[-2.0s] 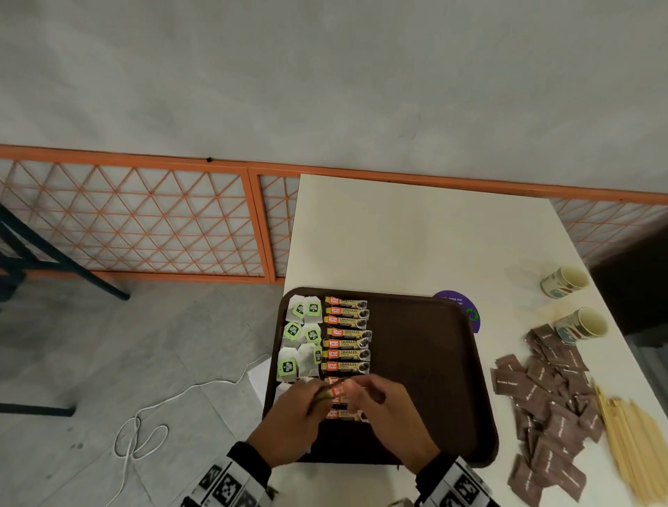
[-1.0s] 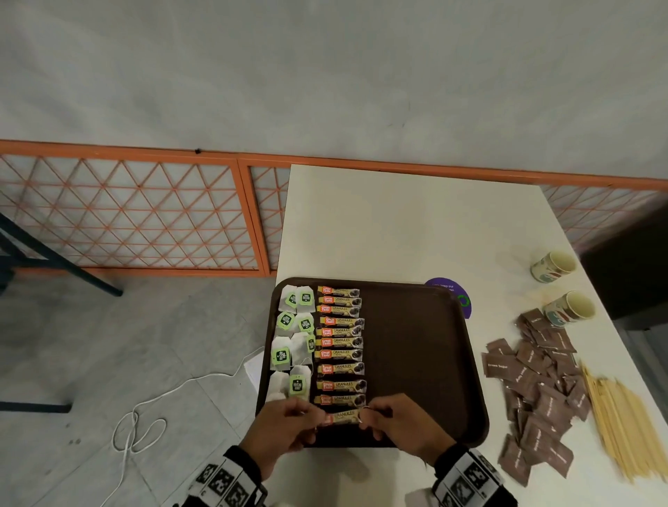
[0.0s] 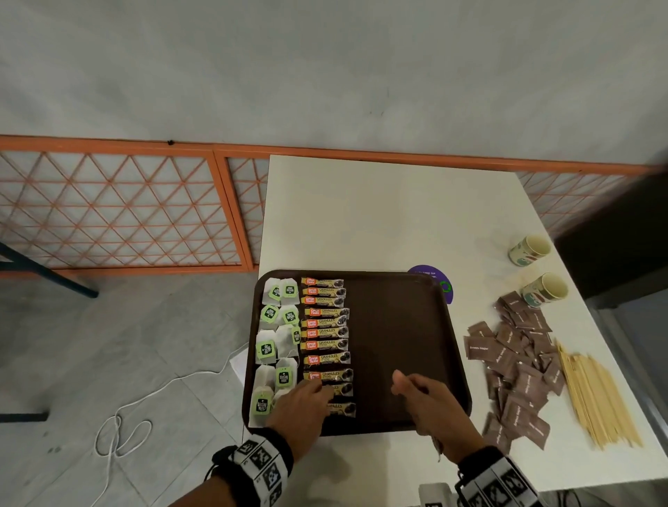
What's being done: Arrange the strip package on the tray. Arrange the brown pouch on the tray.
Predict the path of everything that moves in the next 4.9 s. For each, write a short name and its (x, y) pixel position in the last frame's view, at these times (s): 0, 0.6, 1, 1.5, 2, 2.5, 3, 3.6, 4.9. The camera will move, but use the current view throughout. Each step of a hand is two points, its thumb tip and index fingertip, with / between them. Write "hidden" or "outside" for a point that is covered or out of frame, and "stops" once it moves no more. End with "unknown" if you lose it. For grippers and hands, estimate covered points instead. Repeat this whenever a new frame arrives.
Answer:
orange strip package: hidden (390, 385) (363, 365) (347, 407) (322, 419) (325, 415) (334, 417) (344, 420) (344, 420)
left hand: (333, 401)/(335, 393) (403, 402)/(393, 409) (361, 388)/(369, 395) (280, 406)/(282, 410) (314, 414)/(325, 405) (314, 413)/(322, 412) (411, 404)/(397, 406) (477, 391)/(453, 366) (498, 342)/(491, 329)
right hand: (397, 371)/(394, 394) (396, 316)/(375, 343) (382, 331)/(361, 360) (358, 413)/(344, 407) (330, 420)/(320, 414) (340, 410)/(333, 413) (456, 419)/(465, 427) (515, 382)/(517, 348) (520, 362)/(507, 341)

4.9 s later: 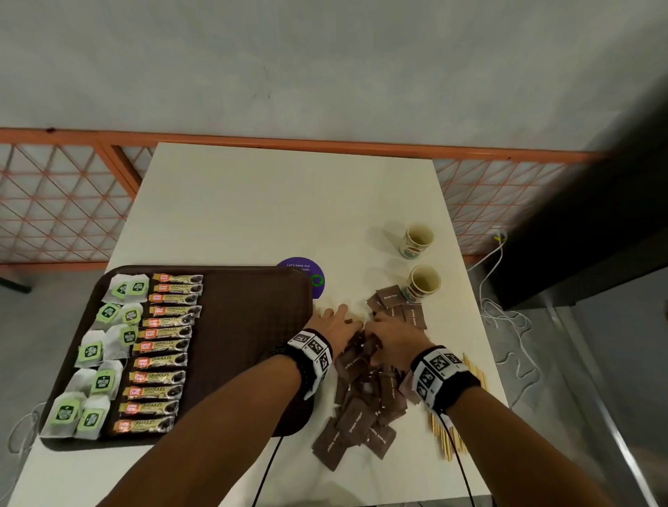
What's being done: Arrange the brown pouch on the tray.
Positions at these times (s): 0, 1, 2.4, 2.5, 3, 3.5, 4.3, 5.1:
brown sugar pouch: hidden hidden hidden (203, 324) (223, 290) (215, 288) (203, 282) (203, 282)
brown sugar pouch: hidden hidden hidden hidden hidden hidden (199, 328) (242, 286)
left hand: (351, 340)/(352, 325) (311, 316)/(317, 321) (185, 339)/(190, 333) (189, 332)/(195, 330) (155, 325)/(162, 323) (140, 324)/(154, 317) (194, 318)/(197, 327) (183, 328)/(191, 334)
right hand: (373, 361)/(367, 338) (371, 315)/(378, 329) (198, 314)/(195, 305) (195, 316)/(199, 303) (228, 287)/(225, 293) (218, 300)/(213, 289) (204, 321)/(209, 316) (245, 293)/(246, 284)

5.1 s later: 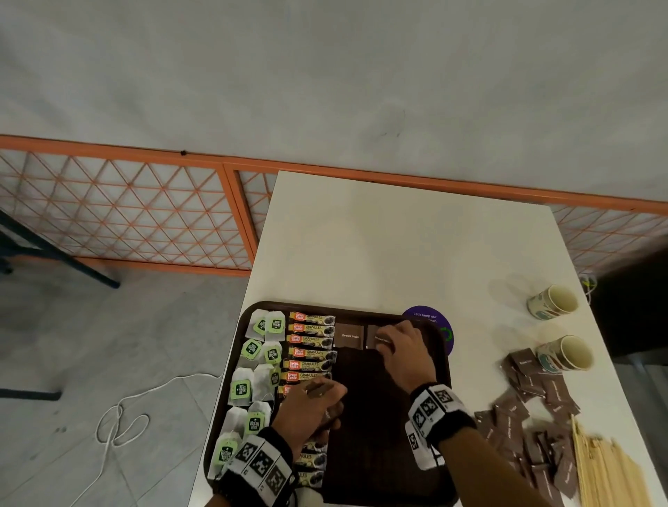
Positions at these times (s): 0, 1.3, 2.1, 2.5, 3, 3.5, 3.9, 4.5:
brown sugar pouch: hidden hidden (353, 377) (358, 358) (349, 359) stops
brown sugar pouch: hidden hidden hidden hidden hidden (343, 388) (371, 408) (374, 377)
left hand: (345, 387)/(346, 390) (330, 380)/(334, 386) (347, 387)/(347, 384) (324, 393)/(325, 396) (323, 387)/(328, 387) (339, 376)/(347, 371) (368, 400)/(366, 402) (354, 398)/(360, 395)
right hand: (380, 344)/(378, 333) (354, 345)/(356, 334) (360, 390)/(361, 392) (368, 359)/(381, 358) (351, 367)/(345, 355) (349, 379)/(348, 381) (372, 396)/(370, 395) (380, 372)/(383, 380)

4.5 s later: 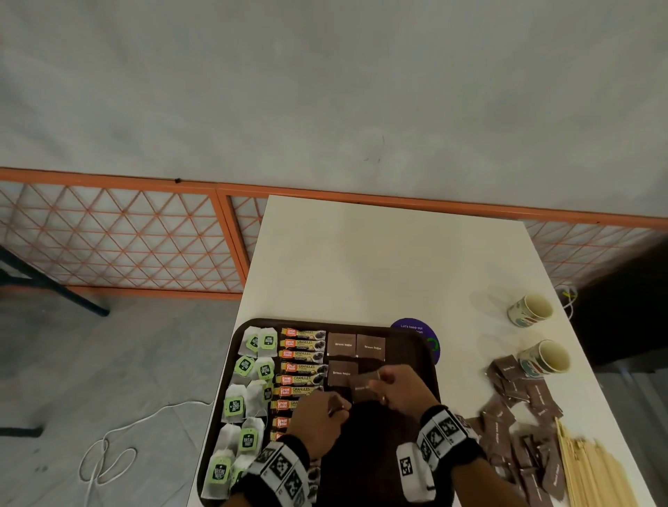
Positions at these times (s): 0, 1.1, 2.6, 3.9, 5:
brown sugar pouch: (364, 387) (367, 371) stops
brown sugar pouch: hidden hidden (346, 410) (339, 396) (339, 396)
brown sugar pouch: hidden hidden (323, 408) (321, 418) (370, 400)
left hand: (345, 408)/(351, 405) (330, 422)/(338, 425) (347, 422)/(348, 409) (313, 404)/(319, 402) (298, 448)/(289, 455)
right hand: (370, 382)/(374, 390) (350, 383)/(352, 371) (353, 422)/(355, 416) (344, 389)/(346, 408) (376, 402)/(382, 411)

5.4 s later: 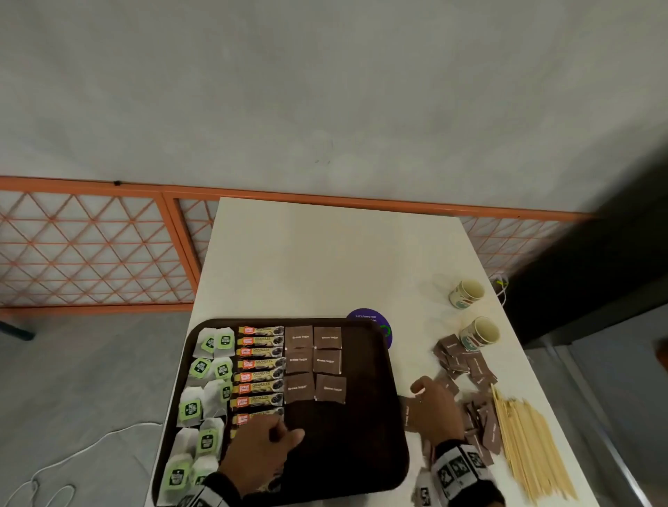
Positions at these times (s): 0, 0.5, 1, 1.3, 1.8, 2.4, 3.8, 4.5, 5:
bunch of brown sugar pouches: hidden hidden hidden hidden hidden (438, 468) (295, 459) (265, 448) (262, 434)
left hand: (302, 430)/(279, 445) (413, 404)/(415, 385) (413, 399)/(416, 384) (413, 408)/(412, 385) (425, 394)/(421, 391) (421, 448)/(419, 443) (311, 442)/(315, 447) (285, 462)/(287, 441) (283, 448)/(284, 435)
right hand: (406, 398)/(412, 398) (439, 415)/(434, 413) (443, 409)/(444, 397) (437, 408)/(453, 387) (457, 407)/(457, 403) (442, 480)/(436, 437) (308, 455)/(329, 450) (329, 394)/(316, 387) (288, 429)/(286, 423)

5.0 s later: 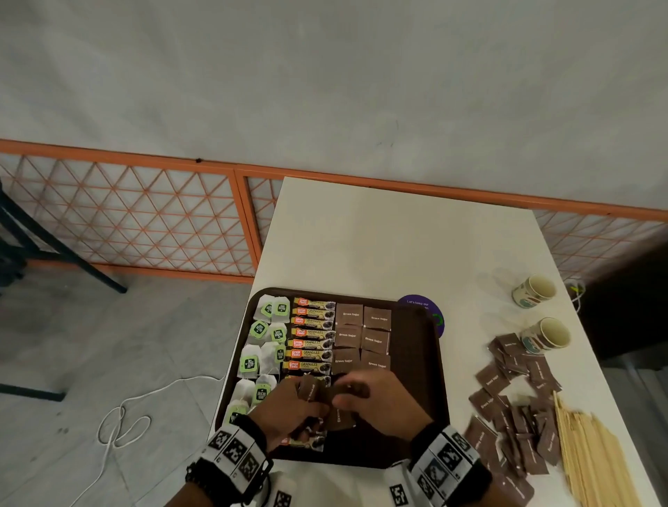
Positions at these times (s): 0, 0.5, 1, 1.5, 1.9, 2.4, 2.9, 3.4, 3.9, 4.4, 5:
brown sugar pouch: (340, 410) (353, 389) (345, 384) stops
brown sugar pouch: hidden hidden hidden hidden (369, 435) (376, 393) (376, 388) stops
brown sugar pouch: hidden hidden hidden hidden hidden hidden hidden (346, 426) (347, 414) stops
bunch of brown sugar pouches: (311, 394) (298, 388) (281, 384) (318, 402) (344, 417) (304, 416) (317, 397) (323, 425) (273, 399) (316, 411) (363, 445)
left hand: (330, 410)/(331, 399) (313, 402)/(311, 401) (301, 380)/(303, 385) (331, 394)/(344, 384) (363, 423)/(361, 419) (320, 398)/(324, 395) (325, 405)/(333, 384) (335, 447)/(332, 438) (293, 402)/(298, 398) (324, 414)/(335, 405) (365, 447)/(359, 446)
right hand: (336, 394)/(334, 389) (357, 395)/(357, 393) (348, 390)/(357, 395) (334, 382)/(339, 381) (366, 416)/(368, 422) (381, 396)/(388, 400) (369, 375)/(380, 387) (351, 436)/(357, 435) (352, 418)/(359, 421) (342, 397)/(342, 396) (373, 450)/(380, 449)

